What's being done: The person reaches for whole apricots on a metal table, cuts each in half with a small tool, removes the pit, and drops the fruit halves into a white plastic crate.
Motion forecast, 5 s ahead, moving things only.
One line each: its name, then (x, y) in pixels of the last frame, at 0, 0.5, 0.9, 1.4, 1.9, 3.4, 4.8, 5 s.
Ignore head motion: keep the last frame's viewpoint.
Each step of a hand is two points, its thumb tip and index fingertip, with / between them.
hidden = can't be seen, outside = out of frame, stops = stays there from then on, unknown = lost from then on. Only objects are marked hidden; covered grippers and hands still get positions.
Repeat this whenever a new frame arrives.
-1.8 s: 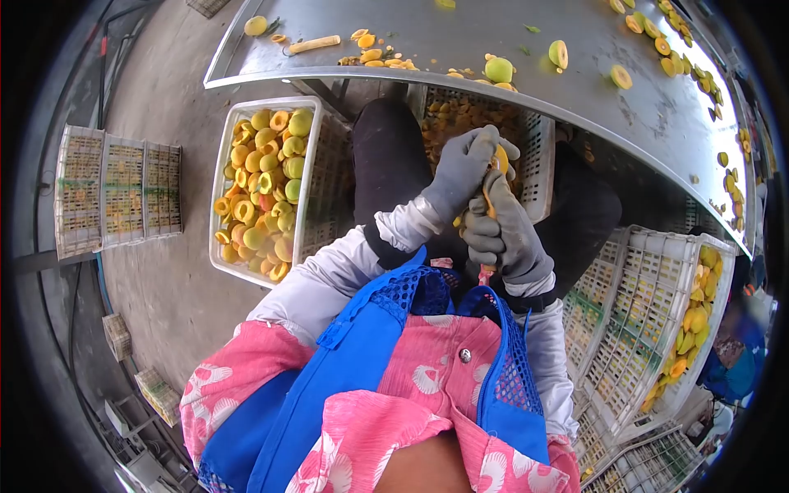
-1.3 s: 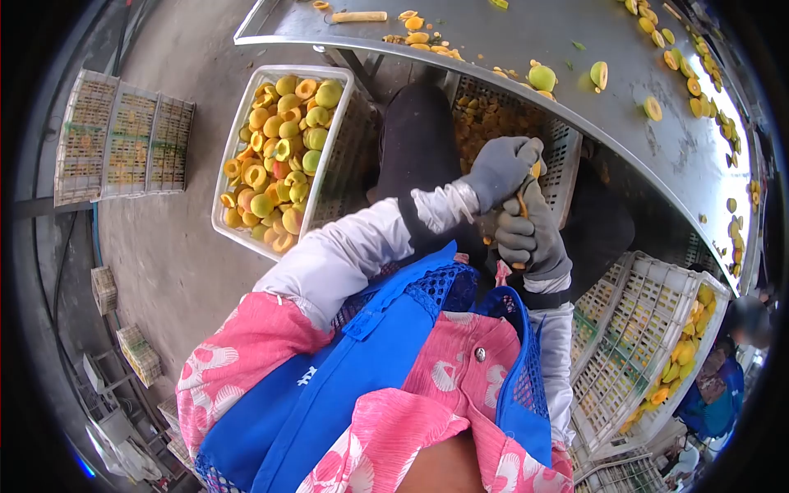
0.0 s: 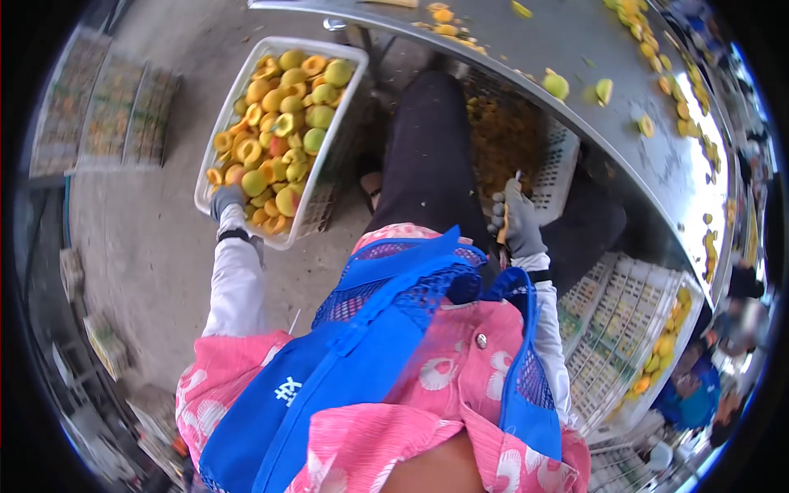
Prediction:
wooden-handled pitting tool: (507, 214) (543, 224) (566, 204) (613, 176) (584, 186) (559, 168) (584, 173) (579, 173)
yellow-green apricot half: (603, 91) (603, 91) (604, 94) (592, 148) (589, 157) (575, 140) (578, 167) (571, 173)
left hand: (233, 178)/(226, 191) (531, 72)/(526, 61) (610, 99)/(624, 75) (617, 139)/(614, 136) (608, 133)/(613, 144) (592, 111)/(598, 137) (598, 136)/(602, 173) (587, 140)/(586, 172)
right hand: (512, 179)/(498, 196) (564, 199)/(544, 203) (572, 194)/(550, 199) (609, 172)/(596, 174) (573, 183)/(580, 193) (553, 164)/(556, 155) (579, 176)/(570, 207) (562, 180)/(559, 208)

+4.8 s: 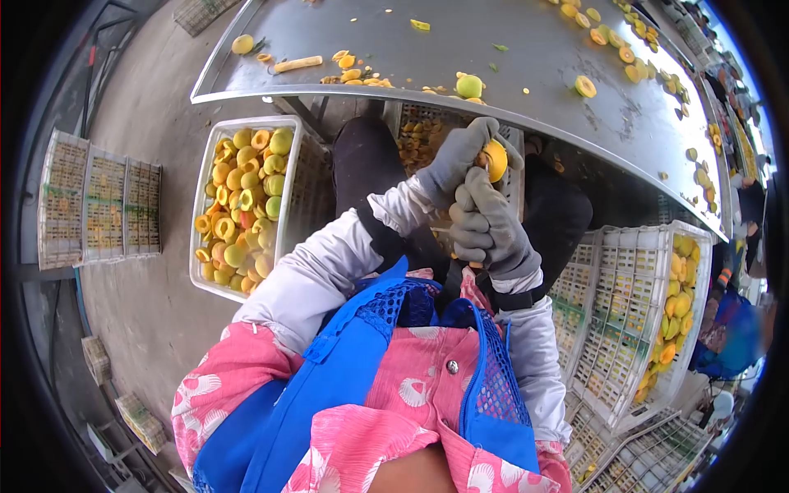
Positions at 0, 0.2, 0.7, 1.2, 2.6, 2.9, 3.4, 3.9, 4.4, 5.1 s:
wooden-handled pitting tool: (481, 166) (489, 167) (503, 168) (466, 192) (544, 207) (533, 155) (509, 161) (507, 180) (500, 183) (492, 186)
yellow-green apricot half: (493, 160) (493, 169) (420, 135) hidden hidden hidden hidden hidden hidden hidden
green apricot half: (469, 86) (469, 86) (469, 86) (469, 86) hidden (514, 90) (511, 132) (516, 154) (515, 160) (501, 155)
left hand: (493, 122)/(512, 157) (490, 130)/(504, 162) (396, 114)/(426, 121) (246, 216)/(248, 216) (493, 91)/(476, 74) (519, 78)/(527, 85) (503, 94)/(531, 118) (518, 115)/(539, 143) (528, 121)/(538, 160) (497, 123)/(523, 146)
right hand: (477, 171)/(477, 206) (466, 181)/(471, 211) (470, 170)/(469, 180) (457, 195)/(464, 202) (530, 206)/(529, 208) (522, 160)/(515, 166) (496, 164)/(492, 168) (493, 176)/(480, 202) (507, 169)/(486, 203) (508, 167)/(489, 202)

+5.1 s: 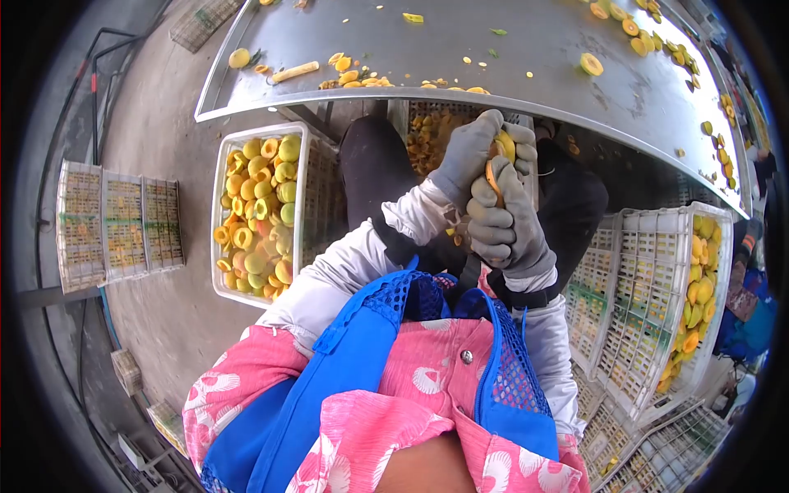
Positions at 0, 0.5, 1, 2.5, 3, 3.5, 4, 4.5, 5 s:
wooden-handled pitting tool: (493, 182) (463, 200) (464, 210) (593, 196) (544, 153) (516, 170) (493, 211) (470, 172) (469, 175)
green apricot half: (503, 147) (317, 230) hidden hidden hidden hidden hidden hidden hidden
yellow apricot half: (590, 64) (590, 64) (590, 64) (584, 74) (535, 129) (525, 139) (509, 155) (481, 140) hidden
left hand: (496, 113)/(525, 136) (291, 218)/(312, 216) (252, 276)/(262, 276) (581, 72)/(584, 65) (534, 98)/(547, 118) (516, 99)/(535, 116) (505, 116)/(521, 136) (469, 115)/(488, 134) (271, 197)/(268, 194)
right hand: (510, 160)/(491, 199) (455, 173)/(460, 201) (452, 174)/(454, 202) (584, 191)/(575, 200) (534, 157)/(520, 165) (499, 168)/(483, 174) (501, 174)/(487, 211) (479, 157)/(471, 187) (466, 145)/(461, 168)

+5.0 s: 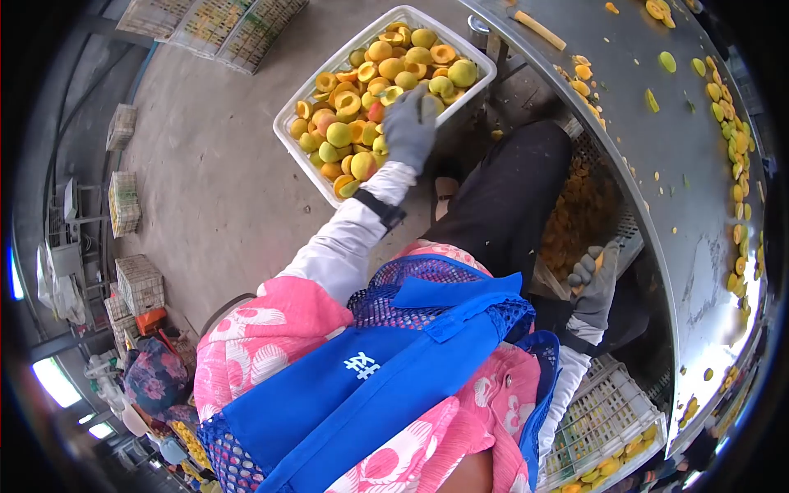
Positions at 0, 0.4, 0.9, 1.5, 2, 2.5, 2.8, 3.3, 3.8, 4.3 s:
wooden-handled pitting tool: (597, 263) (625, 304) (626, 321) (611, 349) (610, 321) (607, 285) (612, 272) (610, 276) (604, 279) (586, 322)
left hand: (432, 106)/(427, 98) (410, 114)/(402, 99) (414, 127)/(407, 104) (387, 93)/(379, 85) (423, 99)/(409, 76) (428, 54)/(407, 35) (432, 44)/(414, 22) (437, 47)/(418, 25) (370, 118)/(344, 102) (344, 122)/(339, 111)
right hand: (617, 244)/(596, 252) (651, 278)/(626, 285) (653, 304)/(632, 301) (640, 336)/(621, 331) (642, 300)/(620, 302) (637, 261)/(616, 268) (641, 244)/(619, 255) (637, 250)/(615, 259) (632, 246)/(612, 258) (620, 298)/(594, 301)

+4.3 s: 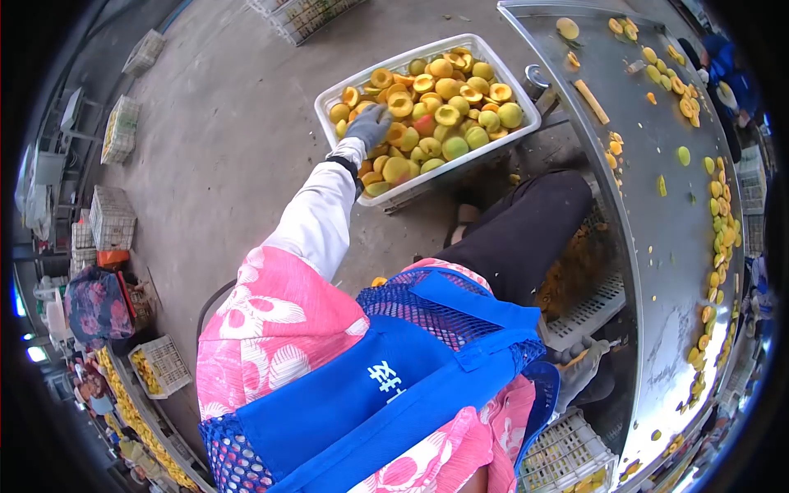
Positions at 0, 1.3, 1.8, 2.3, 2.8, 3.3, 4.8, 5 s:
wooden-handled pitting tool: (577, 357) (570, 318) (588, 306) (661, 323) (683, 336) (717, 299) (722, 274) (737, 263)
large yellow-green apricot half: hidden hidden hidden hidden hidden hidden (675, 265) (661, 283)
yellow apricot half: hidden hidden hidden hidden hidden hidden (660, 300) (642, 322)
yellow apricot half: hidden hidden hidden hidden hidden hidden (683, 301) (672, 320)
left hand: (393, 123)/(388, 110) (404, 128)/(401, 112) (427, 99)/(413, 80) (520, 95)/(516, 75) (647, 219)/(650, 204) (641, 208)/(645, 203) (638, 204)/(649, 198) (639, 204)/(650, 197)
right hand: (609, 340)/(585, 340) (603, 293)/(579, 303) (607, 290)/(593, 294) (658, 313)/(654, 312) (681, 331)/(681, 331) (718, 294)/(718, 298) (728, 256)/(721, 257) (735, 255)/(734, 258)

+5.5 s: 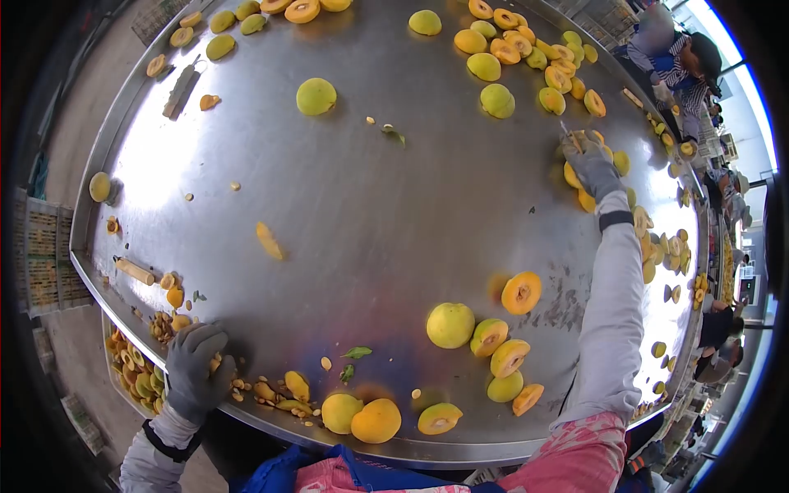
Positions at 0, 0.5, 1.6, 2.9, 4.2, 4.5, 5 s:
wooden-handled pitting tool: (572, 139) (536, 99) (563, 269) outside outside outside outside
ragged orange apricot half: hidden (475, 278) (454, 301) hidden hidden hidden hidden
blushed orange apricot half: hidden (527, 287) (521, 378) stops
left hand: (222, 361)/(221, 340) (223, 362)/(220, 340) (228, 360)/(224, 347) (445, 342)/(449, 313) outside outside outside
right hand: (565, 149)/(566, 142) (524, 66)/(534, 71) (573, 265)/(566, 259) outside outside outside outside

